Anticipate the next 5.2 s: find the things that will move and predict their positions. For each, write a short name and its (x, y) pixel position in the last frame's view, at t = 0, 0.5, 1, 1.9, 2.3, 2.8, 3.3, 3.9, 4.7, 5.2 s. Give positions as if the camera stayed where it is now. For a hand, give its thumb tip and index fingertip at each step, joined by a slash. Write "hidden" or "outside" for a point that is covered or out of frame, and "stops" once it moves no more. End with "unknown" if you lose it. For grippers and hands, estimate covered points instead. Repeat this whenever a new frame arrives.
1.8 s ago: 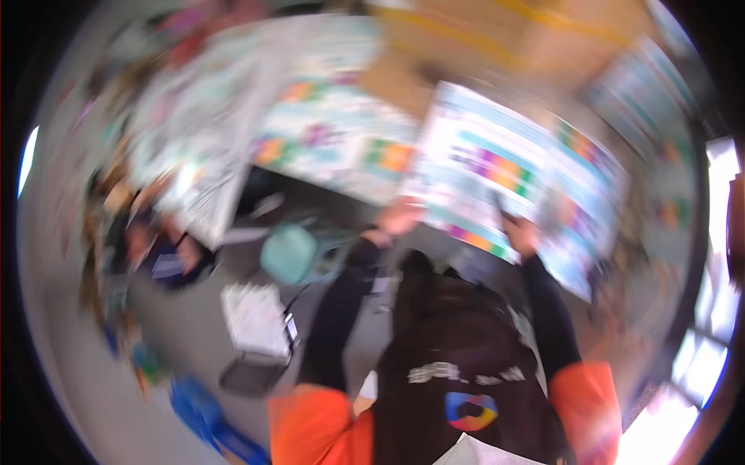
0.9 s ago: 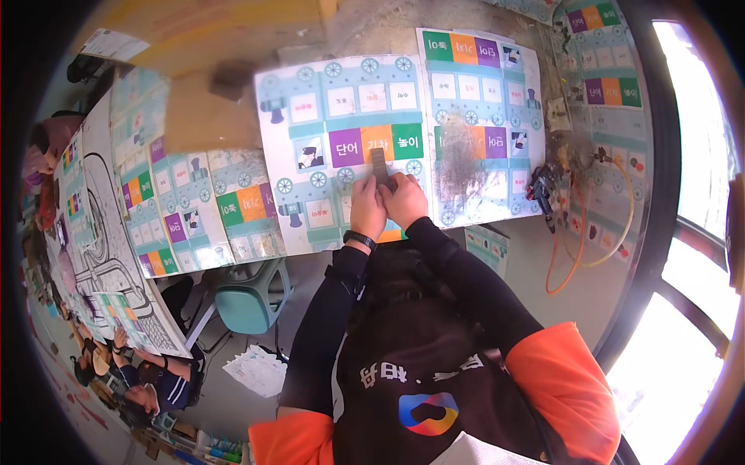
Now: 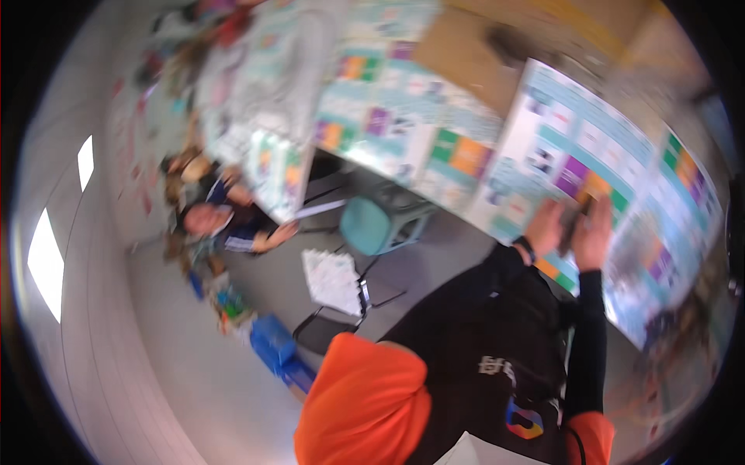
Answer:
left hand: (550, 218)/(554, 201) (498, 205)/(500, 195) (502, 223)/(505, 216) (495, 230)/(499, 220) (501, 228)/(502, 221) (524, 226)/(527, 218) (518, 218)/(522, 209) (548, 202)/(552, 196) (563, 195)/(566, 194) (562, 195)/(565, 194)
right hand: (575, 214)/(589, 195) (599, 212)/(608, 194) (580, 200)/(596, 179) (564, 207)/(590, 185) (553, 209)/(576, 184) (565, 212)/(590, 189) (561, 219)/(586, 196) (592, 214)/(595, 208) (581, 209)/(580, 205) unknown

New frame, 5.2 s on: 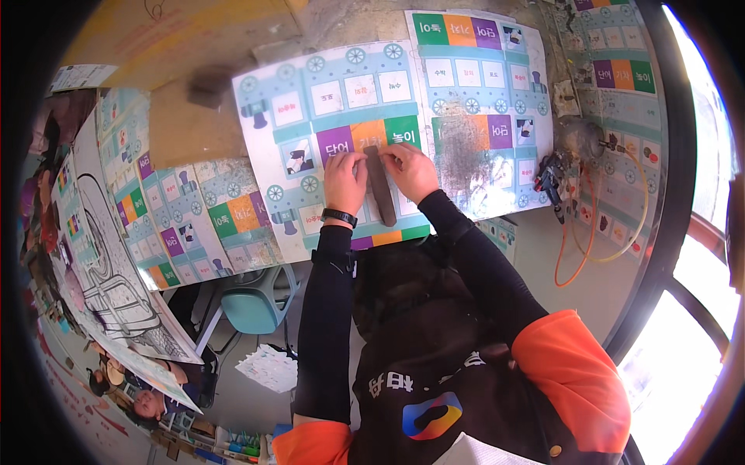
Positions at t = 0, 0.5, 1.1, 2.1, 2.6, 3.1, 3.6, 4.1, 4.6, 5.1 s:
left hand: (362, 161)/(363, 157) (363, 163)/(365, 157) (366, 161)/(364, 158) (368, 168)/(366, 165) (369, 167)/(367, 165) (369, 171)/(366, 168) (369, 177)/(367, 173) (371, 180)/(370, 177) (370, 187)/(373, 177) (395, 231)/(392, 208)

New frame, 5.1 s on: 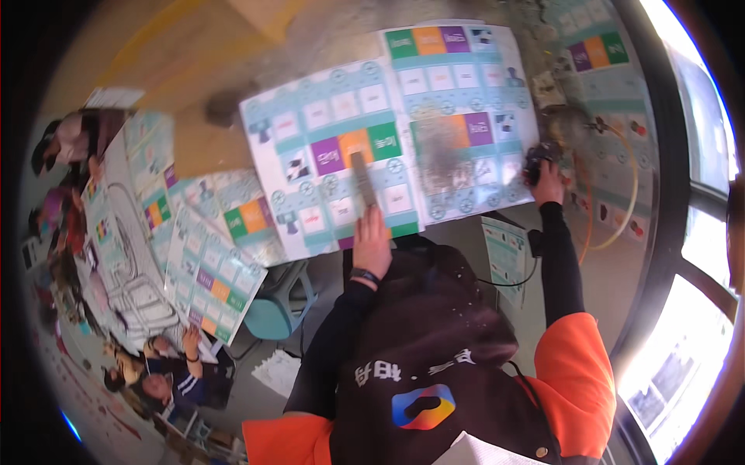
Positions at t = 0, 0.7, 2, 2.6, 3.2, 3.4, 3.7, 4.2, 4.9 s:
long dark gray bar of stacked strips: (364, 186) (364, 186) (364, 186) (364, 186) (364, 186) (364, 186) (362, 182) (377, 165) (318, 181)
black spray gun with hose: (539, 163) (375, 174) (369, 189) (371, 166) (457, 153) (502, 152) (526, 157) (530, 159) (513, 185)
left hand: (380, 233)/(376, 212) (384, 233)/(376, 209) (385, 232)/(376, 211) (384, 230)/(376, 207) (367, 213)/(355, 193) (362, 215)/(347, 208) (371, 203)/(352, 193) (373, 188)/(366, 187) (325, 198)/(313, 198)
right hand: (536, 176)/(541, 160) (399, 187)/(392, 180) (398, 190)/(390, 179) (397, 173)/(390, 159) (473, 160)/(458, 146) (505, 163)/(500, 147) (529, 178)/(533, 153) (526, 162)/(527, 149) (407, 193)/(383, 162)

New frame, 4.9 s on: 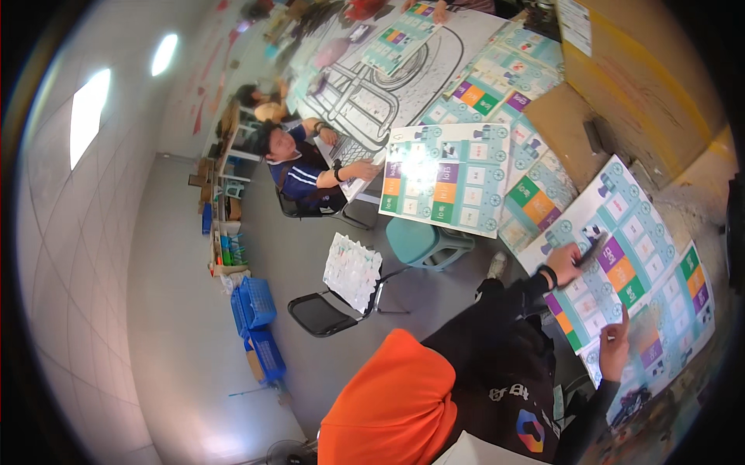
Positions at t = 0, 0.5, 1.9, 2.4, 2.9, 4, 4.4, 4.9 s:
long dark gray bar of stacked strips: (588, 256) (454, 111) hidden hidden hidden hidden hidden hidden
black spray gun with hose: (632, 403) hidden hidden hidden (635, 395) (671, 369) (622, 393) (620, 383)
printed train word-game sheet: (445, 177) (445, 177) (508, 214) (588, 291) (613, 303) stops
left hand: (578, 268)/(574, 257) (459, 116)/(449, 112) (404, 240)/(415, 240) (536, 322)/(546, 311) (540, 316)/(542, 318) (429, 365)/(433, 363) stops
right hand: (607, 334)/(625, 306) (509, 177)/(535, 144) (556, 262)/(560, 250) (620, 395)/(641, 388) (636, 395)/(644, 390) (663, 377)/(661, 383) (618, 403)/(620, 402) (618, 390)/(620, 396)

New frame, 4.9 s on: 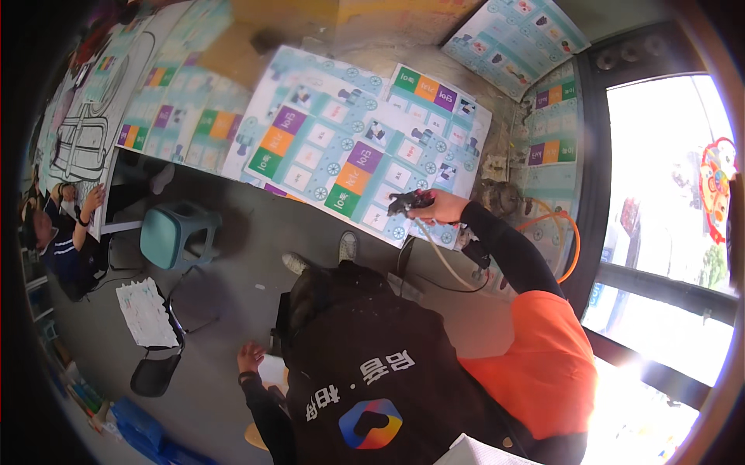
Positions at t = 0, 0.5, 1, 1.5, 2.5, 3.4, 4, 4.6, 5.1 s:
black spray gun with hose: (409, 203) (399, 185) (381, 149) (364, 128) (310, 108) (435, 183) (464, 203) (461, 213) (461, 213)
left hand: (250, 343)/(252, 341) (256, 347)/(257, 345) (252, 349)/(255, 347) (254, 353)/(258, 352) (258, 345)/(261, 345) (239, 237)/(235, 237) (225, 269)/(220, 271) (232, 297)/(229, 296) (214, 280)/(212, 274)
right hand: (413, 210)/(423, 214) (402, 190)/(412, 196) (381, 159)/(396, 167) (364, 139)/(377, 146) (316, 118)/(334, 123) (428, 195)/(430, 180) (461, 206)/(473, 197) (407, 234)/(402, 235) (428, 231)/(431, 223)

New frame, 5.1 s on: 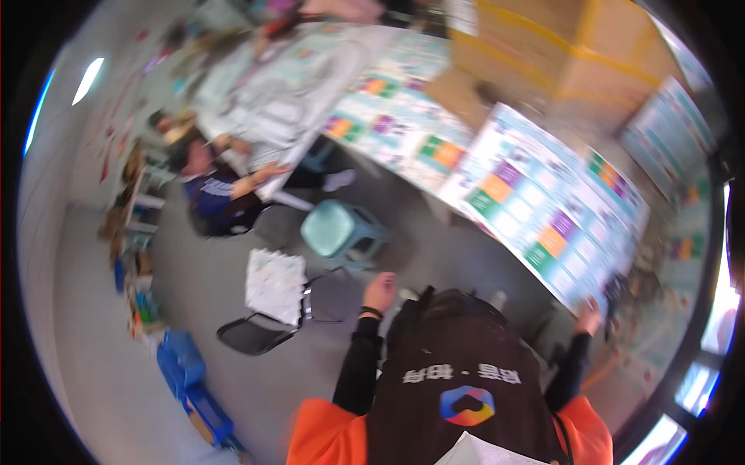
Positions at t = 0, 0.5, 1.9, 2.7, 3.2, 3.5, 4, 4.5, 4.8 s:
printed train word-game sheet: (545, 221) (489, 174) (240, 135) stops
short dark gray bar of stacked strips: (485, 93) (485, 93) (485, 93) (483, 97) (483, 96) (484, 97) (359, 112) (347, 213) (367, 240)
left hand: (388, 283)/(388, 277) (337, 296)/(336, 292) (310, 330)/(311, 327) (301, 276)/(304, 275) (306, 273)/(308, 275) (309, 277)/(310, 278) (328, 153)/(326, 143) (361, 214)/(354, 208) (360, 232)/(357, 220)
right hand: (582, 299)/(584, 294) (568, 275)/(575, 265) (310, 174)/(313, 172) (489, 102)/(504, 99) (484, 110)/(494, 101) (491, 107)/(499, 102) (377, 126)/(372, 122) (364, 222)/(365, 213) (389, 247)/(389, 234)

